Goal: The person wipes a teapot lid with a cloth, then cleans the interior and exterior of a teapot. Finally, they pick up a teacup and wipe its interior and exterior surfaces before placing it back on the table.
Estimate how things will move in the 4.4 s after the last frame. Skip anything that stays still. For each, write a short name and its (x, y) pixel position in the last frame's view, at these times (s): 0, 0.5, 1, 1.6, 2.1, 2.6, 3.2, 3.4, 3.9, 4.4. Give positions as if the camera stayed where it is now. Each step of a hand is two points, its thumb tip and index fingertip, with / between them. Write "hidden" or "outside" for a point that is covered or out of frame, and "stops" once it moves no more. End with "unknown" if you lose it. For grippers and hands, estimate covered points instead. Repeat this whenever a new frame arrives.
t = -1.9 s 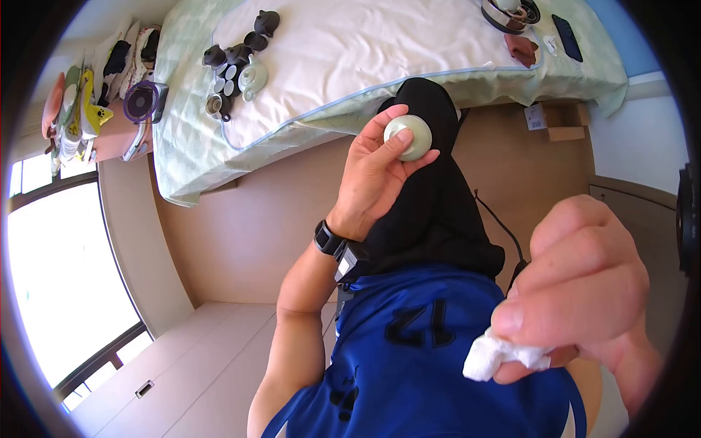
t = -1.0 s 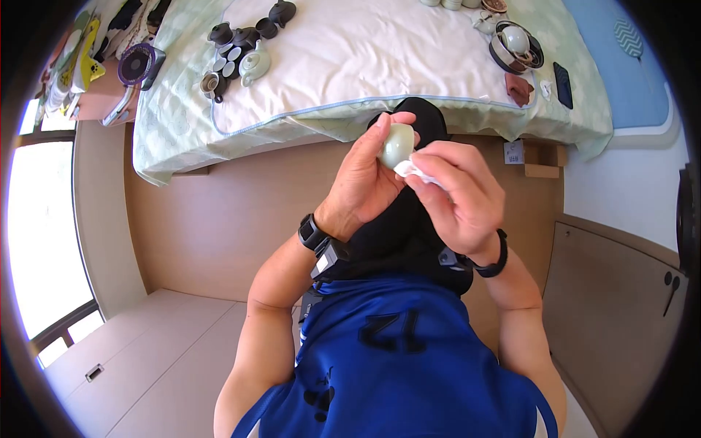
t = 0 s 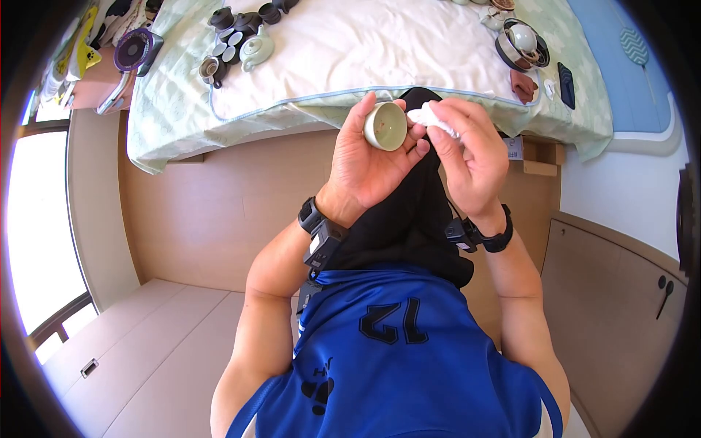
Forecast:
pale green teacup: (386, 126) (391, 139) (394, 139) (394, 134) (407, 147) (400, 129) (410, 144) (411, 151) (412, 143) (413, 151)
crumpled white wiping cloth: (430, 118) (421, 136) (414, 150) (408, 132) (406, 116) (408, 149) (425, 125) (412, 131) (432, 140) (431, 152)
left hand: (366, 94)/(400, 103) (378, 112)/(404, 118) (381, 112)/(403, 119) (386, 108)/(411, 114) (393, 112)/(420, 119) (380, 100)/(411, 106) (393, 110)/(425, 119) (397, 111)/(429, 121) (397, 109)/(429, 125) (403, 116)/(427, 132)
right hand: (435, 127)/(435, 109) (419, 156)/(410, 143) (406, 154)/(403, 147) (413, 140)/(410, 133) (422, 121)/(423, 113) (419, 161)/(423, 153) (439, 134)/(440, 124) (426, 137)/(428, 129) (442, 153)/(444, 143) (416, 170)/(416, 161)

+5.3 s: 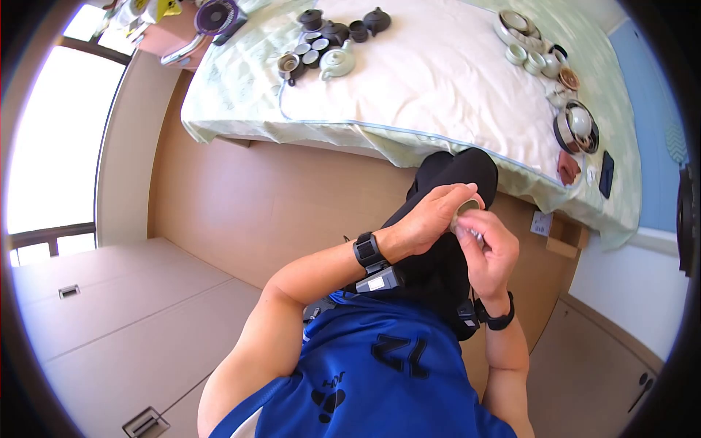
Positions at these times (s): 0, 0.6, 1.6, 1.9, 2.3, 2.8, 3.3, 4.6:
pale green teacup: (467, 211) (449, 189) (458, 203) (455, 183) (384, 100) (363, 49) stops
crumpled white wiping cloth: (471, 231) (456, 188) (461, 193) (461, 206) (466, 198) (437, 180) (432, 170) (430, 165)
left hand: (471, 186)/(481, 207) (446, 151)/(465, 181) (464, 170)/(474, 192) (454, 154)/(470, 174) (382, 97)/(384, 99) (356, 45)/(355, 41) (358, 44)/(356, 42) (446, 70)/(447, 60)
right hand: (463, 226)/(463, 221) (466, 195)/(465, 189) (468, 201)/(466, 196) (472, 216)/(472, 210) (474, 206)/(475, 199) (446, 185)/(446, 180) (440, 176)/(441, 171) (437, 176)/(439, 170)

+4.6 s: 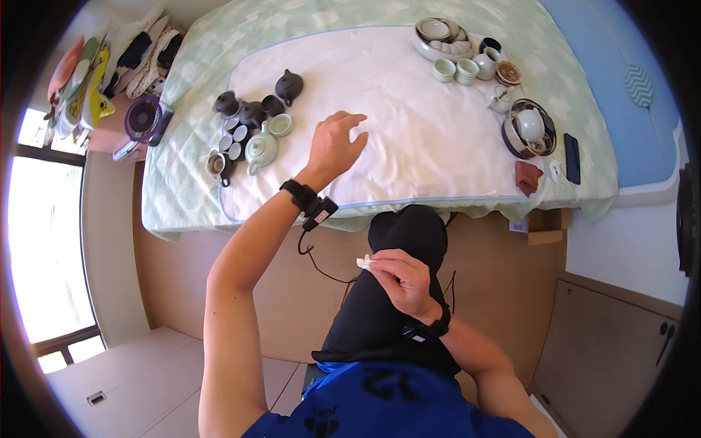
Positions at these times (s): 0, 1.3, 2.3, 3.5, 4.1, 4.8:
crumpled white wiping cloth: (365, 263) (384, 257) (431, 242) (453, 284) (445, 287) (445, 284)
pale green teacup: (444, 69) (447, 94) (380, 208) (416, 285) (415, 296) (412, 293)
left hand: (364, 135)/(363, 121) (452, 108)/(444, 78) (396, 231)/(379, 183) (436, 298)/(436, 275) (411, 283)/(429, 267) (391, 272)/(425, 270)
right hand: (375, 270)/(375, 266) (396, 266)/(395, 260) (438, 248)/(442, 234) (461, 294)/(466, 275) (451, 299)/(454, 276) (443, 290)/(448, 271)

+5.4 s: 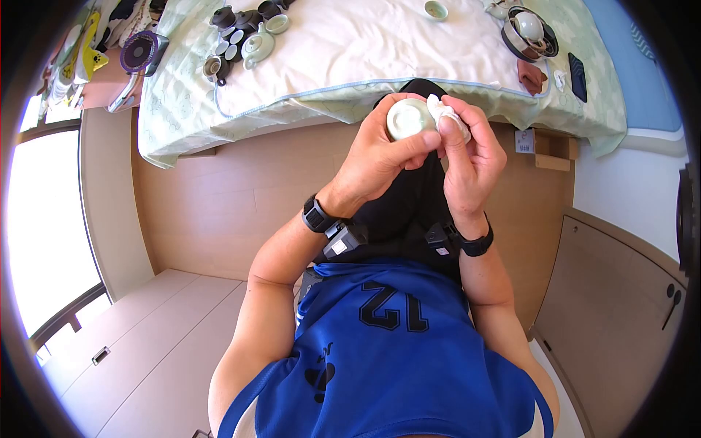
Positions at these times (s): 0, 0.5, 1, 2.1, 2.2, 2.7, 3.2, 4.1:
crumpled white wiping cloth: (446, 115) (442, 116) (438, 117) (452, 122) (450, 133) (425, 147) (439, 138) (434, 155)
pale green teacup: (410, 122) (408, 124) (404, 124) (416, 132) (416, 136) (413, 148) (418, 150) (420, 145)
left hand: (430, 127)/(429, 104) (431, 148)/(424, 98) (426, 143)/(419, 99) (429, 152)/(429, 120) (436, 157)/(435, 128) (433, 166)/(435, 145) stops
right hand: (445, 121)/(443, 103) (443, 121)/(441, 103) (438, 121)/(437, 104) (453, 128)/(453, 111) (452, 139)/(455, 119) (432, 155)/(433, 140) (445, 146)/(444, 131) (441, 159)/(441, 145)

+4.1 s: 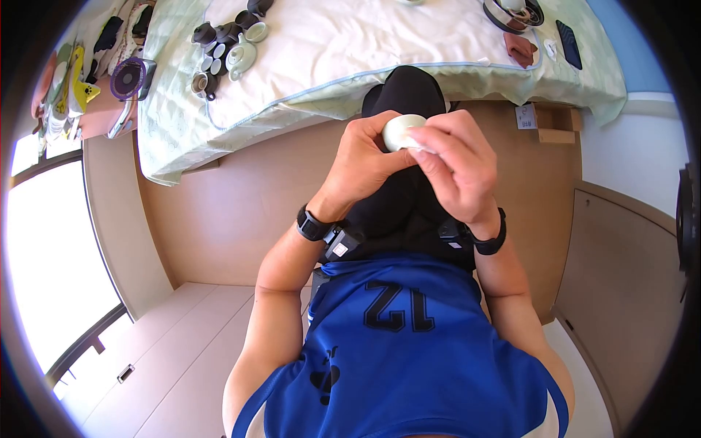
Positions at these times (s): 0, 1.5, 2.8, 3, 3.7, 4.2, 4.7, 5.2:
crumpled white wiping cloth: (415, 142) (415, 141) (431, 131) (438, 125) (431, 121) (441, 122) (435, 134) (421, 109)
left hand: (422, 153)/(420, 132) (384, 111)/(407, 114) (413, 164)/(413, 132) (399, 144)/(402, 115) (398, 149)/(399, 116) (413, 149)/(417, 123) (412, 141)/(408, 117) (393, 132)/(402, 93)
right hand: (423, 146)/(420, 132) (415, 144)/(413, 134) (437, 133)/(435, 123) (444, 130)/(443, 119) (433, 128)/(431, 116) (439, 122)/(430, 112) (425, 130)/(425, 117) (427, 116)/(427, 102)

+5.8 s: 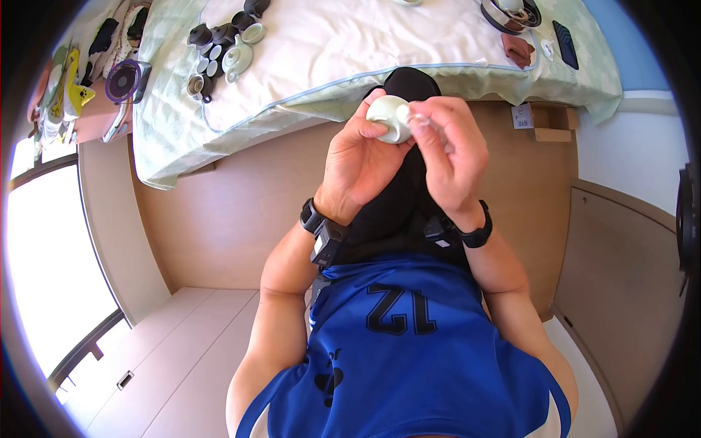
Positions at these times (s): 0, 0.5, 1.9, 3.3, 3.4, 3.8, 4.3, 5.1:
crumpled white wiping cloth: (411, 116) (420, 111) (414, 113) (414, 109) (415, 112) (402, 120) (413, 126) (392, 121)
pale green teacup: (390, 119) (397, 122) (403, 140) (407, 139) (403, 136) (395, 133) (402, 132) (319, 87)
left hand: (380, 127)/(385, 87) (382, 119)/(390, 91) (403, 137)/(425, 114) (381, 112)/(421, 120) (371, 110)/(413, 121) (373, 108)/(408, 120) (383, 108)/(410, 123) (327, 81)/(329, 73)
right hand: (419, 120)/(417, 108) (427, 117)/(425, 107) (424, 120)/(420, 105) (419, 114)/(417, 104) (423, 120)/(420, 110) (415, 130)/(409, 120) (416, 130)/(415, 115) (398, 118)/(395, 107)

